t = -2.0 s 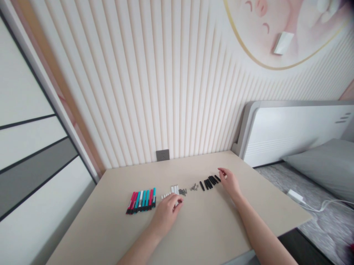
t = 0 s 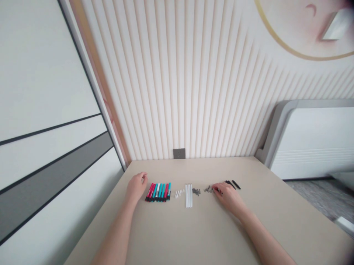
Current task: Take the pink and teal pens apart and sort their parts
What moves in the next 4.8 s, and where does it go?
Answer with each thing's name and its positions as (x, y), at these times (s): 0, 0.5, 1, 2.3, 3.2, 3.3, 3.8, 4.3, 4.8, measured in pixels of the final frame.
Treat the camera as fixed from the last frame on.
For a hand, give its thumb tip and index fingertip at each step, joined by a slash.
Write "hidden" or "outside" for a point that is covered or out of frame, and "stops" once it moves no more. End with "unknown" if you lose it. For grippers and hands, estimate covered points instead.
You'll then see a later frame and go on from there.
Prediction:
pink pen barrel: (149, 192) (149, 192) (149, 192) (147, 188) (172, 181) (175, 184) (180, 187) (184, 184) (183, 184)
left hand: (146, 176)/(148, 175) (148, 181)/(146, 186) (150, 185)/(148, 188) (149, 186)/(147, 192) (173, 182)/(174, 179) (176, 185)/(177, 181) (181, 189)/(182, 183) (180, 186)/(181, 185) (179, 187)/(181, 186)
right hand: (216, 190)/(211, 190) (221, 181)/(218, 181) (219, 182)/(218, 182) (192, 189)/(189, 188) (186, 190)/(184, 191) (188, 188)/(186, 190) (189, 190)/(187, 190) (194, 186)/(190, 185) (195, 183)/(193, 181)

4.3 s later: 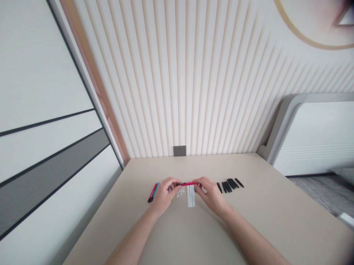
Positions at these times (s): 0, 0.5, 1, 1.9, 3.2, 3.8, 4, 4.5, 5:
pink pen barrel: (185, 184) (184, 184) (185, 184) (180, 178) (181, 181) (179, 179) (177, 177) (178, 178) (182, 182)
white ink refill: (194, 197) (194, 197) (194, 197) (194, 197) (193, 193) (195, 192) (196, 190) (197, 184) (200, 172)
left hand: (181, 186)/(182, 184) (180, 186)/(182, 185) (179, 187)/(183, 186) (176, 183)/(178, 181) (178, 185)/(180, 184) (175, 182)/(177, 180) (172, 180)/(175, 178) (174, 181)/(176, 179) (178, 185)/(180, 184)
right hand: (196, 186)/(192, 185) (198, 182)/(195, 180) (196, 185)/(191, 185) (196, 197)/(195, 201) (195, 201)/(194, 204) (199, 196)/(201, 200) (201, 194)/(201, 198) (204, 188)/(204, 192) (206, 177)/(202, 174)

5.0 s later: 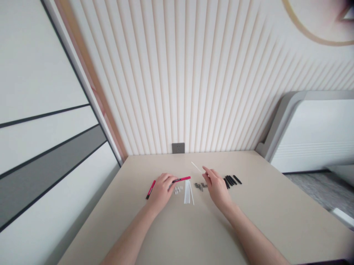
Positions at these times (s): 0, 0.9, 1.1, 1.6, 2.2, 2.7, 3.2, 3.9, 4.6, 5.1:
white ink refill: (199, 169) (202, 176) (200, 177) (196, 177) (196, 182) (191, 172) (193, 175) (195, 176) (196, 177) (194, 174)
small metal spring: hidden hidden hidden hidden hidden hidden (198, 184) (204, 173) (202, 174) (201, 173)
right hand: (205, 175)/(201, 172) (196, 179)/(195, 179) (197, 179)/(195, 173) (201, 175)/(200, 176) (203, 176)/(199, 174) (202, 184)/(200, 183) (200, 186)/(198, 187) (206, 171)/(205, 170) (204, 173)/(203, 172) (203, 175)/(202, 176)

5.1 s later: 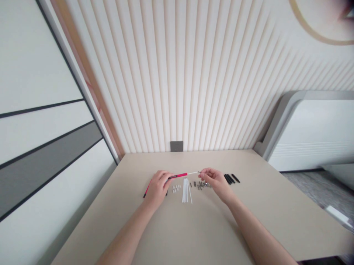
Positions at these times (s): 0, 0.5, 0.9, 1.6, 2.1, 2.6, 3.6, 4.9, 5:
black pen grip: hidden hidden hidden hidden hidden hidden (215, 180) (203, 173) (202, 174)
small metal spring: (199, 172) (198, 177) (195, 180) (193, 172) (194, 172) (194, 172) (195, 174) stops
right hand: (202, 174)/(201, 175) (200, 178)/(199, 179) (198, 180)/(196, 183) (203, 182)/(203, 183) (203, 185)/(202, 186) (212, 172)/(210, 173) (215, 180)/(214, 182) (206, 170)/(204, 169) (206, 171)/(203, 170)

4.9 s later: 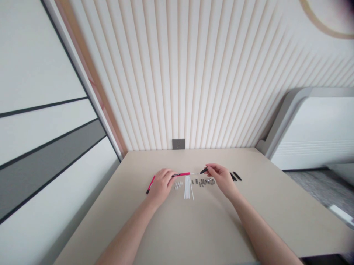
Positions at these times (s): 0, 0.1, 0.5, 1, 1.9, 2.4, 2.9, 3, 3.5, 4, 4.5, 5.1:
black pen grip: (205, 170) (204, 171) (197, 175) (198, 177) (197, 176) (198, 176) (198, 179) (198, 178) stops
right hand: (208, 167)/(205, 167) (208, 168)/(205, 167) (202, 176)/(200, 172) (202, 179)/(200, 175) (200, 178)/(198, 176) (202, 173)/(199, 179) (201, 174)/(199, 182) (200, 178)/(198, 178) (201, 177)/(199, 176) (201, 178)/(199, 176) (201, 179)/(199, 177) (202, 176)/(200, 176)

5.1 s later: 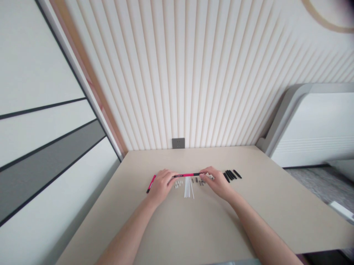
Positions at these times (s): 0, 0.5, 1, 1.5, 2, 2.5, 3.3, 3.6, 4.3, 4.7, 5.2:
silver pen tip cone: hidden (208, 179) (204, 170) (203, 172) (203, 172) (203, 173) (203, 172) (203, 175) (202, 176) (203, 171) (207, 166)
left hand: (178, 178)/(179, 176) (175, 176)/(177, 174) (175, 176)/(176, 174) (175, 177)/(176, 175) (175, 177)/(177, 175) (175, 177)/(177, 175) (176, 176)/(177, 175) (177, 177)/(178, 176) (176, 177)/(177, 175) (178, 178)/(178, 177) (185, 186)/(185, 182)
right hand: (202, 174)/(200, 174) (206, 182)/(205, 182) (206, 170)/(205, 171) (204, 172)/(203, 171) (203, 173)/(201, 172) (204, 170)/(204, 181) (203, 173)/(202, 175) (203, 174)/(205, 184) (203, 176)/(203, 184) (204, 173)/(201, 174) (200, 173)/(196, 174)

